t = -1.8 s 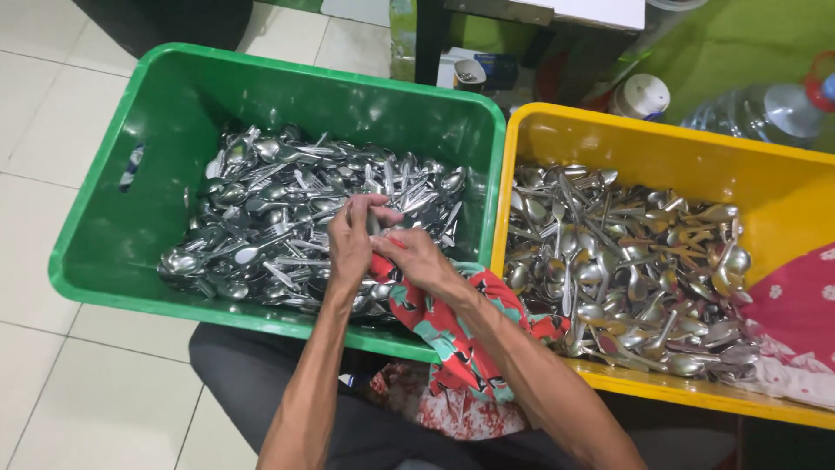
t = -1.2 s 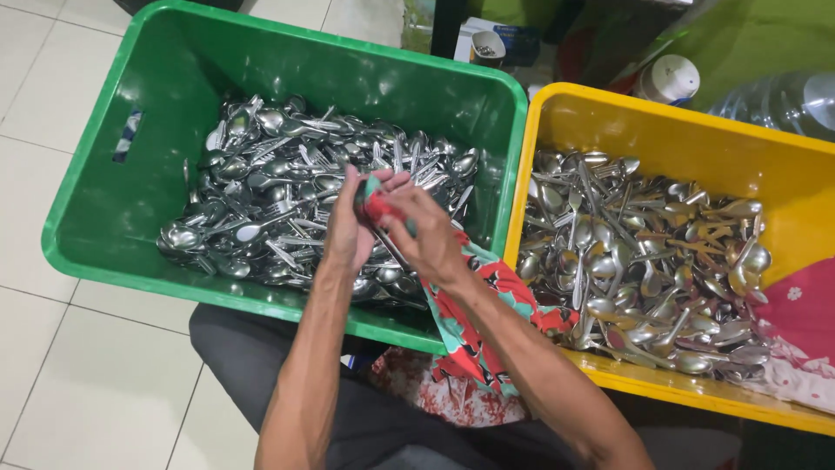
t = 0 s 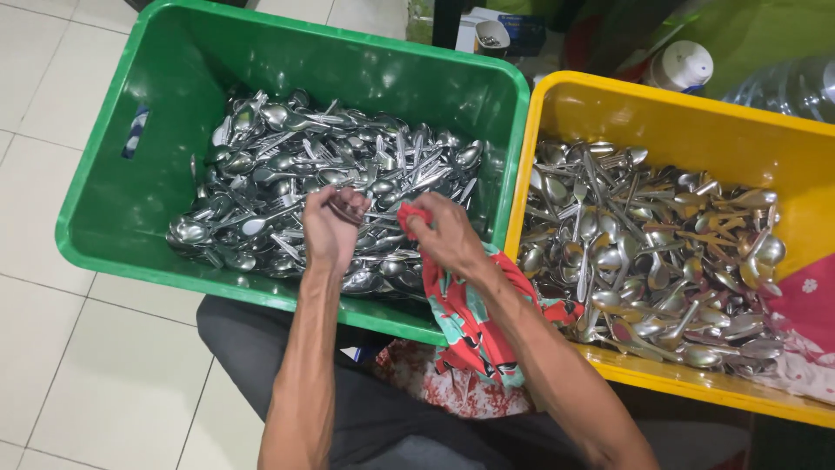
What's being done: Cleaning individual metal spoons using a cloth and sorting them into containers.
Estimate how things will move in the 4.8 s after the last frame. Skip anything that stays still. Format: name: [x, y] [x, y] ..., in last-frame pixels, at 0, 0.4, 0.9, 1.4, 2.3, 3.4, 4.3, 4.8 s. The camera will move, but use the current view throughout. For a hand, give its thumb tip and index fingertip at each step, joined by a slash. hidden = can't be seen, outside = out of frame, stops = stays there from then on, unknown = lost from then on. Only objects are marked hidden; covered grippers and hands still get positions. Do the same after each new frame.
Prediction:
metal spoon: [365, 213] [376, 214] [368, 220] [364, 215] [377, 210] [387, 244] [407, 199] hidden
left hand: [323, 182]/[331, 192] [330, 202]/[343, 203] [329, 208]/[345, 216] [315, 196]/[331, 201] [361, 222]/[374, 221] [376, 248]/[369, 234] [378, 145]/[378, 125] [390, 163]/[401, 147]
right hand: [413, 222]/[409, 221] [421, 197]/[416, 191] [392, 215]/[390, 206] [412, 201]/[411, 190] [382, 229]/[364, 215] [401, 220]/[405, 219] [391, 289]/[396, 289] [384, 294]/[390, 281]

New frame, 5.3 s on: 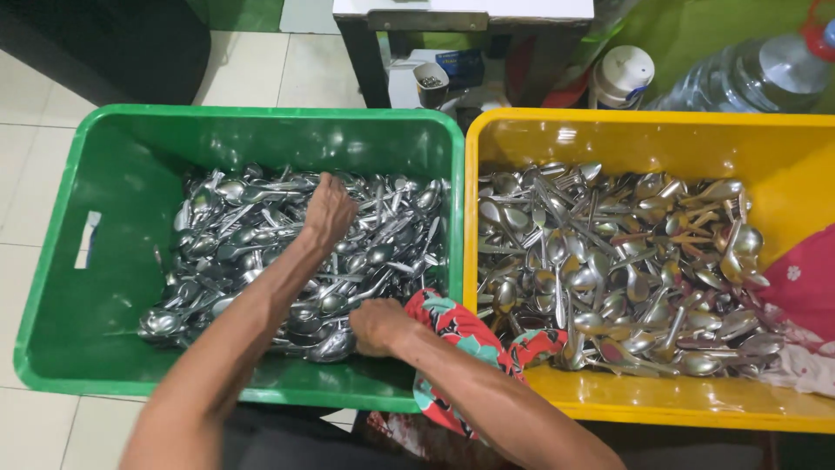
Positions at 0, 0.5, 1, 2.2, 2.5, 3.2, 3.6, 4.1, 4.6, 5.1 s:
red and teal floral cloth: [470, 350] [441, 363] [435, 355] [445, 350] [444, 353] [439, 357] [431, 356] [440, 358] [423, 353] [440, 357]
metal spoon: hidden [296, 250] [316, 259] [342, 263] [341, 262] [319, 262] [328, 261] [355, 268] [340, 257] [318, 236]
left hand: [335, 206]/[330, 210] [293, 287]/[297, 285] [306, 294]/[321, 297] [326, 293]/[337, 304] [325, 291]/[334, 301] [309, 283]/[325, 297] [317, 288]/[331, 305] [341, 299]/[341, 305] [323, 293]/[337, 304] [314, 286]/[331, 285]
right hand: [365, 339]/[367, 334] [347, 297]/[348, 289] [340, 245]/[335, 234] [362, 233]/[362, 230] [362, 236]/[363, 230] [328, 253]/[316, 242] [344, 235]/[331, 229] [363, 232]/[361, 228] [363, 221]/[350, 212] [318, 276]/[307, 268]

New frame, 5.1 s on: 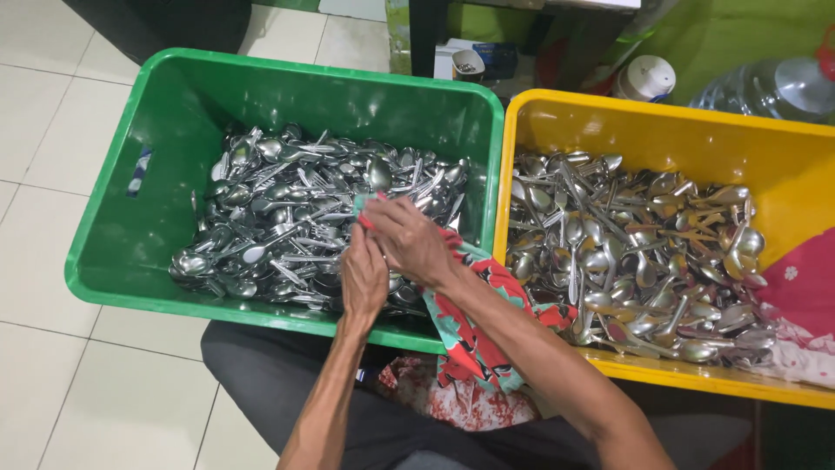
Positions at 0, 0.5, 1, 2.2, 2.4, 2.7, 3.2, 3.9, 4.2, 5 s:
red and teal floral cloth: [480, 316] [453, 303] [445, 295] [466, 301] [460, 290] [458, 289] [469, 306] [450, 315] [459, 320] [446, 311]
metal spoon: [376, 189] [396, 193] [418, 217] [433, 290] [436, 305] [452, 368] [440, 242] [383, 219] [382, 224] [302, 214]
left hand: [367, 236]/[381, 238] [398, 231]/[402, 243] [389, 228]/[401, 229] [421, 264]/[426, 267] [420, 256]/[428, 263] [390, 238]/[408, 241] [381, 250]/[396, 261] [391, 261]/[395, 289] [390, 269]/[364, 260] [298, 226]/[342, 232]
right hand: [372, 227]/[362, 218] [397, 200]/[401, 210] [431, 189]/[432, 189] [431, 292]/[431, 291] [444, 319]/[445, 319] [458, 375]/[456, 370] [435, 192]/[443, 221] [416, 264]/[401, 253] [410, 273]/[398, 261] [405, 245]/[414, 246]

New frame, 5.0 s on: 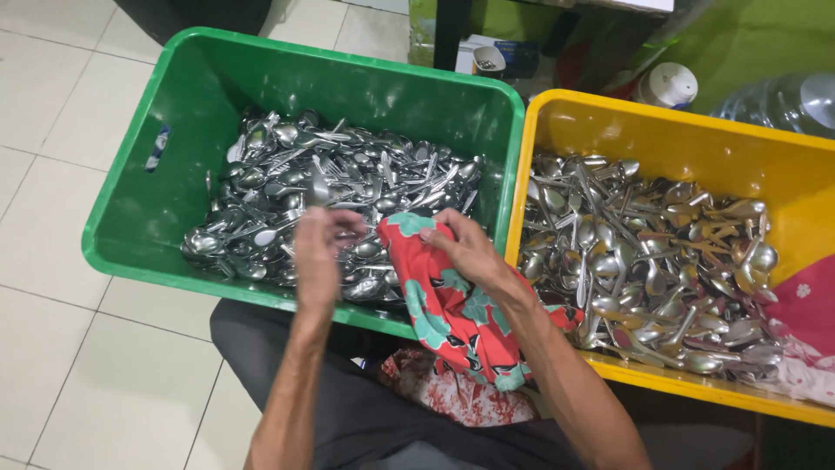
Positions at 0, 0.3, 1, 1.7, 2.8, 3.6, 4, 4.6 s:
red and teal floral cloth: [454, 303] [455, 304] [472, 301] [483, 305] [468, 310] [477, 302] [490, 311] [500, 259]
metal spoon: [318, 196] [370, 217] [392, 219] [394, 249] [392, 221] [330, 199] hidden hidden
left hand: [314, 207]/[356, 217] [395, 240]/[385, 251] [383, 259]/[400, 280] [388, 259]/[403, 252] [389, 187]/[412, 199] [305, 177]/[327, 177] [524, 102]/[532, 78] [470, 258]/[473, 271]
right hand: [417, 234]/[426, 236] [416, 250]/[420, 233] [385, 250]/[376, 218] [403, 229]/[403, 221] [390, 251]/[406, 263] [367, 286]/[354, 268] [384, 290]/[385, 277] [511, 163]/[514, 152]

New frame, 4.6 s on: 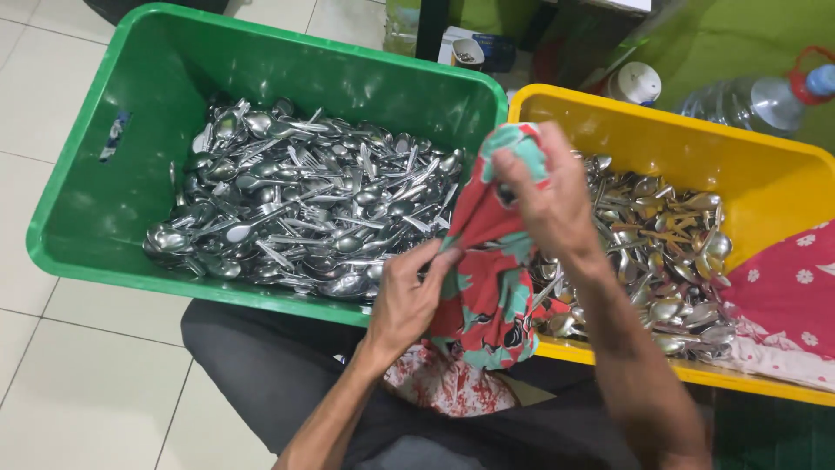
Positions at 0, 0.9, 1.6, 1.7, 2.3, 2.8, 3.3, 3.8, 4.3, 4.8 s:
red and teal floral cloth: [485, 255] [541, 294] [555, 278] [558, 296] [692, 370] [520, 232] [503, 246] [497, 246] [503, 245] [505, 264]
metal spoon: hidden hidden hidden hidden hidden hidden hidden hidden [362, 177] [351, 198]
left hand: [455, 254]/[458, 267] [503, 211]/[507, 230] [535, 314]/[538, 282] [534, 317]/[548, 312] [570, 414]/[601, 355] [503, 360]/[499, 343] [368, 176]/[366, 173] [385, 169]/[382, 166] [369, 186]/[364, 183] [365, 230]/[356, 240]
right hand: [498, 157]/[499, 146] [622, 334]/[604, 296] [613, 275]/[593, 255] [601, 265]/[604, 210] unknown

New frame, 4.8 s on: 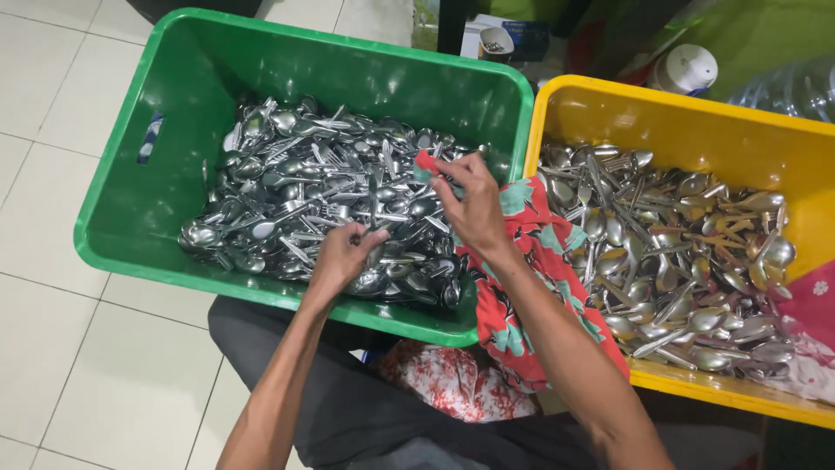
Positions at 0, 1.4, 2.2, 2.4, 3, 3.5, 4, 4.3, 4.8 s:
metal spoon: [373, 209] [363, 219] [366, 215] [364, 212] [376, 191] [377, 189] [419, 128] [425, 125] [420, 130]
left hand: [387, 241]/[378, 250] [350, 258]/[342, 250] [360, 240]/[350, 237] [357, 233]/[348, 229] [380, 185]/[375, 196] [373, 164]/[371, 175] [419, 223]/[423, 223] [469, 261]/[455, 288] [430, 242]/[410, 214]
right hand: [434, 181]/[432, 166] [435, 169]/[443, 160] [422, 202]/[434, 171] [425, 211]/[440, 176] [429, 190]/[413, 188] [400, 221]/[405, 237] [433, 179]/[429, 193] [451, 172]/[443, 182] [442, 173]/[434, 189]

